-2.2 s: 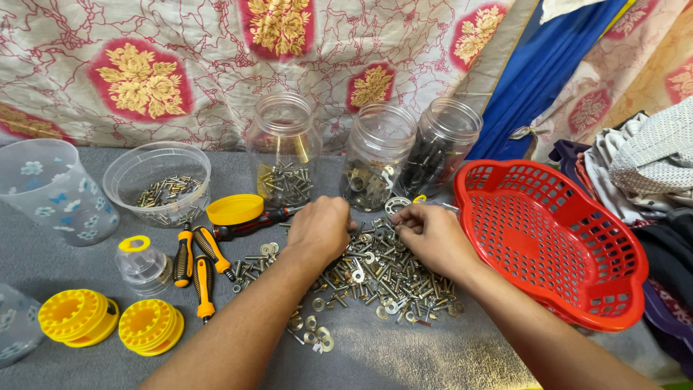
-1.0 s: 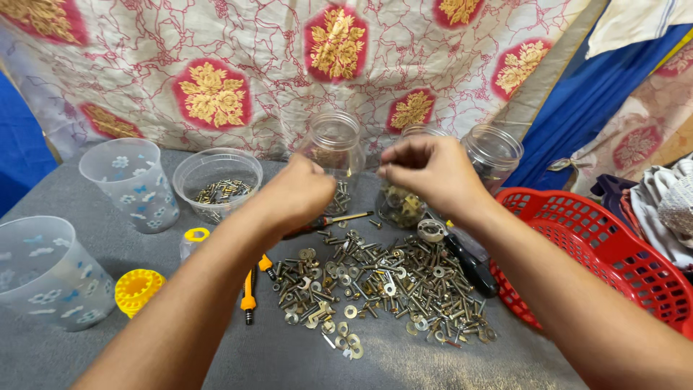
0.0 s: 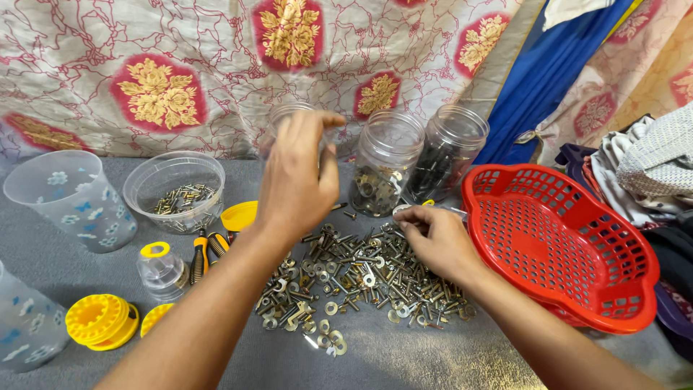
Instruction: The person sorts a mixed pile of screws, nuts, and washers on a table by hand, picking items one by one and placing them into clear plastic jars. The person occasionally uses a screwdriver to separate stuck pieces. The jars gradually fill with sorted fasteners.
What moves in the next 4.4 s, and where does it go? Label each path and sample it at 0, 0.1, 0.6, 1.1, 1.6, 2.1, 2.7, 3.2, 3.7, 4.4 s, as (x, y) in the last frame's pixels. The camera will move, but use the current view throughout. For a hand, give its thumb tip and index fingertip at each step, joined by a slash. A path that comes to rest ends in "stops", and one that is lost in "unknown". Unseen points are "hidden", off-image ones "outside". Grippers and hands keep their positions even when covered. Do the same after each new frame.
pile of mixed screws, nuts and washers: (363, 280) (363, 280) (363, 280) (363, 280) (363, 280) (363, 280) (363, 280) (363, 280) (363, 280) (340, 287)
metal screw: hidden hidden hidden hidden (354, 233) (353, 241) (335, 218) hidden hidden hidden
metal screw: hidden hidden hidden hidden (376, 251) (367, 225) (353, 199) (325, 124) (293, 101) hidden
left hand: (323, 153)/(332, 128) (337, 186)/(344, 167) (339, 222)/(349, 204) (344, 237)/(346, 221) (350, 226)/(346, 225) (351, 226)/(356, 233) (320, 200)/(330, 204) (298, 107)/(288, 108) (268, 150)/(266, 138) (299, 273)/(299, 260)
right hand: (403, 226)/(397, 217) (395, 228)/(386, 217) (373, 236)/(366, 230) (373, 257)/(363, 245) (376, 257)/(373, 246) (368, 231)/(367, 225) (353, 208)/(346, 202) (321, 135)/(317, 126) (297, 98)/(293, 83) (346, 279)/(344, 252)

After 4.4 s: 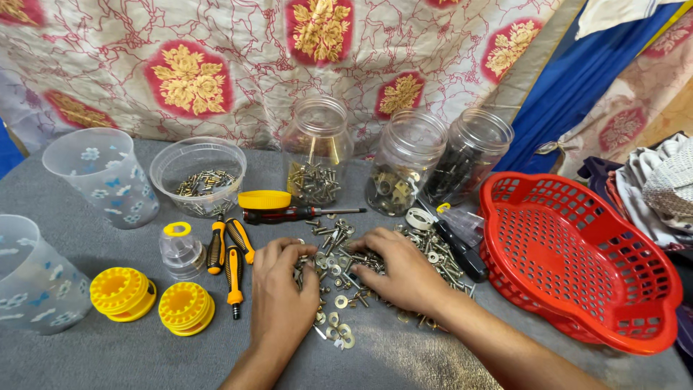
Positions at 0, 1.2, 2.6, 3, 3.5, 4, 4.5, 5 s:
pile of mixed screws, nuts and washers: (352, 276) (358, 293) stops
metal screw: hidden (332, 239) (339, 228) (338, 66) hidden hidden hidden hidden
metal screw: hidden hidden (322, 237) (305, 149) (300, 70) hidden hidden hidden
left hand: (310, 263)/(311, 250) (313, 270)/(309, 251) (331, 246)/(323, 236) (311, 154)/(311, 148) (307, 77)/(302, 67) (298, 122)/(290, 100) (288, 204)/(293, 195) (312, 245)/(319, 227)
right hand: (355, 272)/(354, 246) (338, 256)/(342, 239) (341, 236)/(340, 226) (341, 76)/(341, 72) (338, 118)/(343, 103) (337, 228)/(337, 218) (338, 250)/(333, 243) (369, 239)/(366, 228)

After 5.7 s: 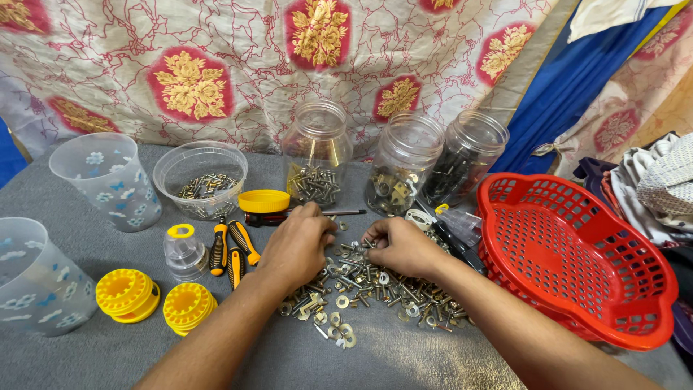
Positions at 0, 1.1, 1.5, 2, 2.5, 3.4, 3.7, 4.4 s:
pile of mixed screws, nuts and washers: (368, 287) (368, 287) (368, 287) (368, 287) (368, 287) (387, 281) (385, 281) (379, 279)
metal screw: (368, 245) (369, 193) (323, 67) hidden hidden hidden hidden hidden
metal screw: hidden hidden (305, 147) (303, 90) hidden hidden hidden hidden
left hand: (329, 238)/(335, 230) (346, 228)/(341, 225) (309, 153)/(299, 154) (309, 96)/(299, 94) (343, 181)/(332, 149) (385, 276)/(368, 245) (382, 276)/(367, 248) (374, 262)/(375, 252)
right hand: (370, 257)/(368, 247) (367, 202)/(363, 195) (320, 79)/(322, 69) (376, 223)/(375, 205) (443, 269)/(453, 249) (407, 247)/(408, 220) (403, 251)/(404, 227) (433, 232)/(426, 222)

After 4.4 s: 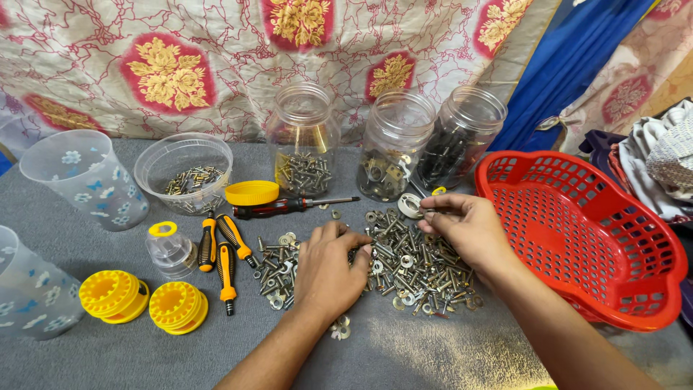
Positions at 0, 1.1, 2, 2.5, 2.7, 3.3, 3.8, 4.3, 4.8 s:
pile of mixed screws, nuts and washers: (381, 268) (381, 268) (381, 268) (381, 268) (381, 268) (381, 268) (381, 268) (359, 263) (369, 256)
long metal screw: (431, 210) (413, 218) (408, 233) (424, 241) (408, 233) (373, 149) (308, 73) hidden hidden
metal screw: hidden hidden (349, 220) (349, 217) (351, 204) (310, 91) hidden hidden hidden
left hand: (367, 250)/(368, 240) (359, 230)/(351, 235) (347, 226)/(346, 218) (352, 222)/(348, 216) (352, 211)/(349, 204) (307, 102)/(307, 87) (289, 100)/(259, 62) (351, 243)/(344, 214) (368, 278)/(360, 240)
right hand: (428, 216)/(421, 205) (412, 225)/(408, 221) (412, 236)/(415, 232) (418, 257)/(426, 244) (407, 237)/(416, 227) (374, 130)/(384, 126) (305, 64)/(314, 49) (362, 258)/(370, 220) (385, 274)/(386, 242)

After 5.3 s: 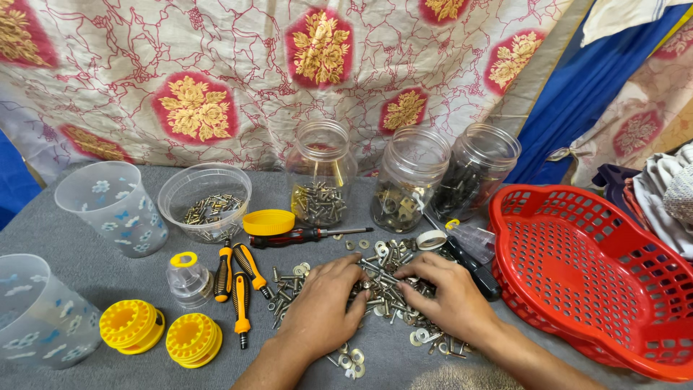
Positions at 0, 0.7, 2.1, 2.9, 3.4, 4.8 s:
pile of mixed screws, nuts and washers: (383, 290) (376, 292) (386, 304) stops
silver screw: hidden hidden (380, 268) (392, 251) (400, 252) (383, 252)
left hand: (365, 296)/(362, 279) (363, 299)/(363, 266) (359, 282)/(352, 269) (391, 275)/(382, 252) (397, 261)/(398, 253) (375, 262)/(377, 259)
right hand: (401, 287)/(399, 273) (387, 311)/(382, 262) (391, 271)/(388, 264) (401, 255)/(396, 245) (405, 250)/(400, 240) (394, 249)/(391, 247)

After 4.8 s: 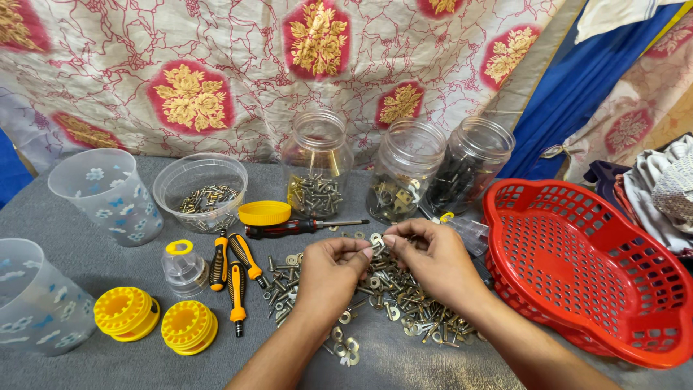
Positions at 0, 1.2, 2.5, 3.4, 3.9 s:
pile of mixed screws, nuts and washers: (379, 292) (379, 292) (358, 285) (370, 281) (377, 282)
silver screw: (379, 243) (338, 107) hidden hidden hidden
left hand: (371, 253)/(373, 250) (324, 157)/(309, 126) (336, 290)/(334, 261) (345, 291)/(345, 268) (342, 292)/(340, 267)
right hand: (390, 240)/(387, 238) (343, 100)/(351, 108) (359, 301)/(360, 264) (377, 260)/(374, 246) (437, 330)/(435, 266)

